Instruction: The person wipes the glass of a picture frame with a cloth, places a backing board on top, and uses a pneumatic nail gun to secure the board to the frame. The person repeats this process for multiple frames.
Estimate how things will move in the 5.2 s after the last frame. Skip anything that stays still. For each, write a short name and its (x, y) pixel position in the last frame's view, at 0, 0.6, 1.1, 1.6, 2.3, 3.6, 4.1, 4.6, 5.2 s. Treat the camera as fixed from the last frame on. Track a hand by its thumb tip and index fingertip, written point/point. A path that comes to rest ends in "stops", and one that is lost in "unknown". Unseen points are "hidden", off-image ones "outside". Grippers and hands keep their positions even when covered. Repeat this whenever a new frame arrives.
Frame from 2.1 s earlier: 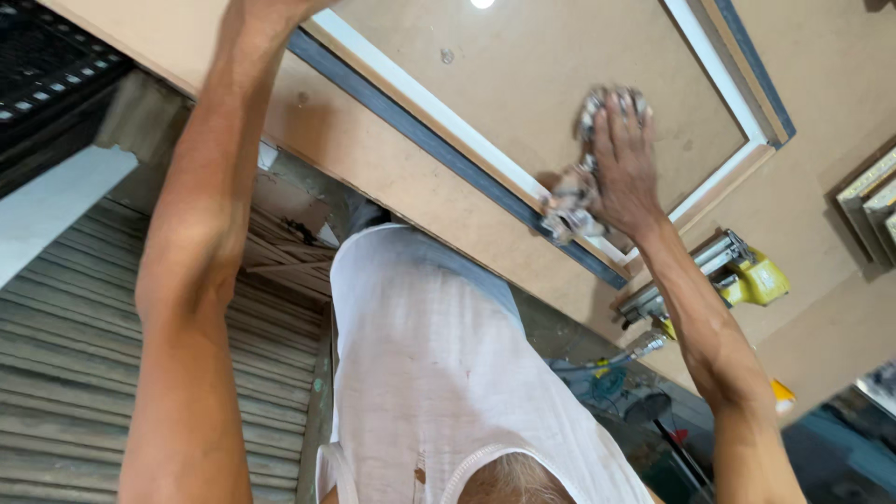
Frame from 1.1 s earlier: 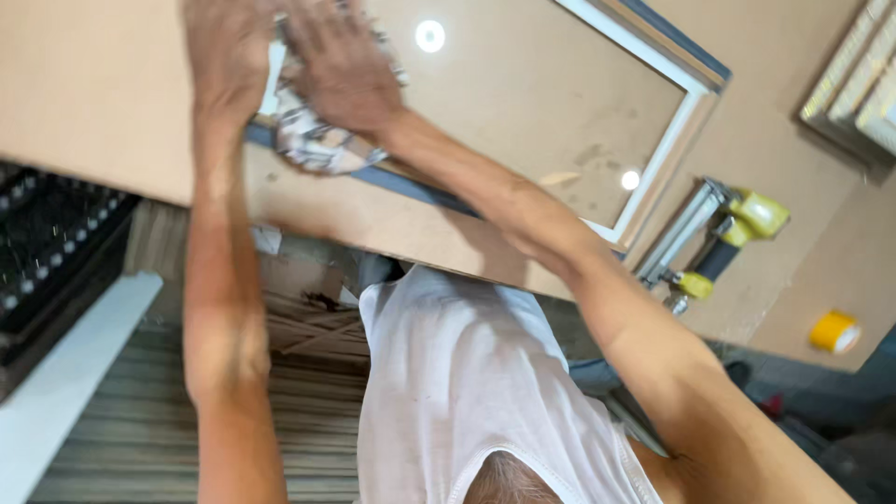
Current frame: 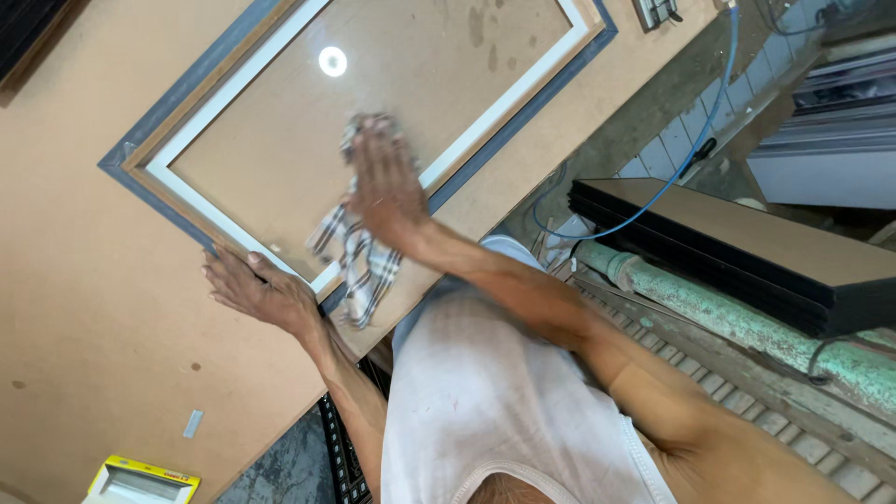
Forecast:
plaid cloth: (364, 217) (480, 127) (471, 128) (468, 79) (401, 105) (513, 107) (512, 104) (501, 106) (492, 101)
left hand: (249, 256)/(216, 246) (245, 274)/(211, 266) (239, 280)/(207, 271) (252, 270)/(222, 263) (253, 258)/(214, 253) (507, 55)/(479, 8) (513, 51)/(479, 8) (519, 23)/outside outside
right hand: (345, 195)/(364, 134) (502, 94)/(542, 52) (483, 108)/(527, 65) (462, 97)/outside (415, 105)/(404, 20) (524, 104)/(507, 84) (525, 103)/(510, 77) (522, 90)/(510, 65) (519, 91)/(501, 63)

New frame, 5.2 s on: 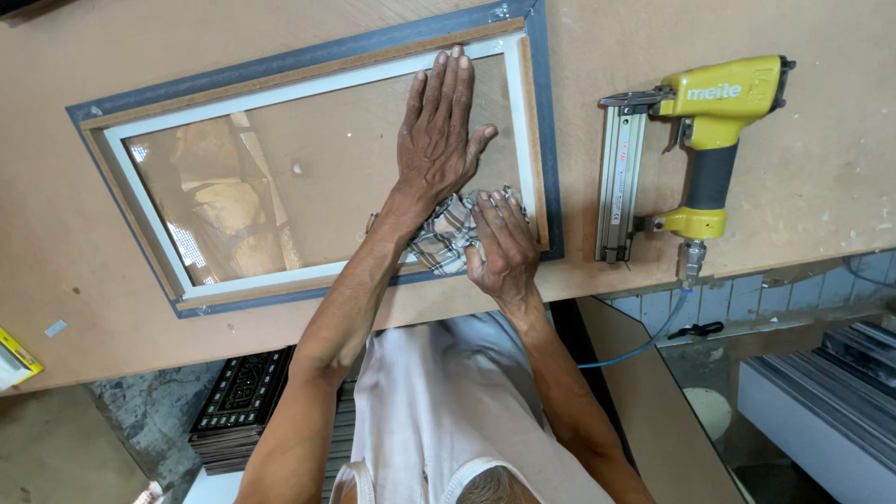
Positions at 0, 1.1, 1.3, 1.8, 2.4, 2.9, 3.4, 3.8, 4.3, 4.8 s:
plaid cloth: (451, 234) (459, 234) (454, 232) (449, 231) (456, 226) (461, 223) (465, 212) (421, 223) (348, 182) (309, 237)
left hand: (498, 127)/(467, 64) (457, 139)/(449, 66) (432, 143)/(423, 69) (448, 131)/(426, 52) (483, 121)/(464, 46) (514, 121)/(497, 43) (307, 161)/(243, 105) (231, 162)/(136, 132) (214, 214)/(168, 193) (215, 204)/(176, 183)
right hand: (480, 238)/(477, 208) (495, 235)/(486, 205) (492, 232)/(485, 204) (491, 233)/(484, 204) (490, 228)/(486, 197) (494, 228)/(490, 197) (513, 217)/(508, 185) (525, 208)/(516, 178) (468, 145)/(467, 72) (286, 249)/(240, 235)

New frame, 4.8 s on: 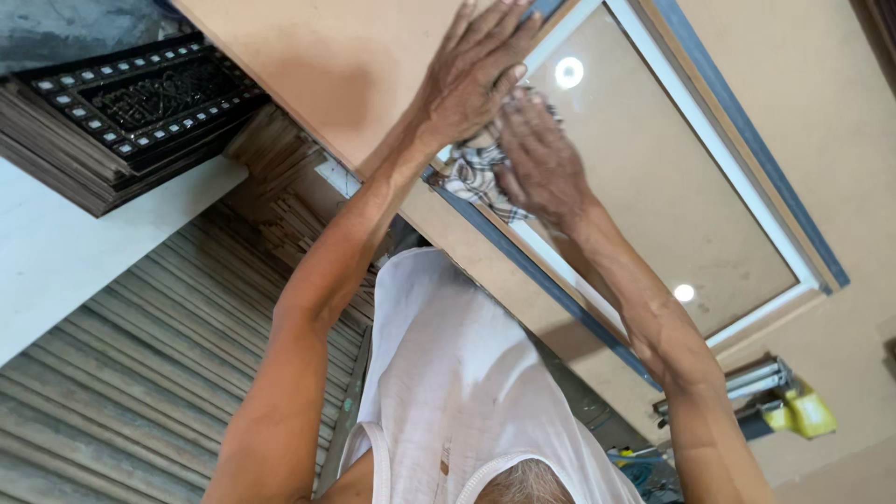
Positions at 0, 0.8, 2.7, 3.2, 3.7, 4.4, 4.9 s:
plaid cloth: (493, 161) (700, 297) outside outside hidden hidden hidden
brown backing board with black and gold decorated face: hidden hidden outside (818, 151) (702, 194) (623, 223) (606, 231)
left hand: (516, 68)/(528, 16) (525, 93)/(543, 10) unknown
right hand: (499, 166)/(495, 114) (711, 283)/(736, 261) outside outside (755, 355)/(795, 322) (709, 341)/(752, 321) (695, 349)/(739, 335)

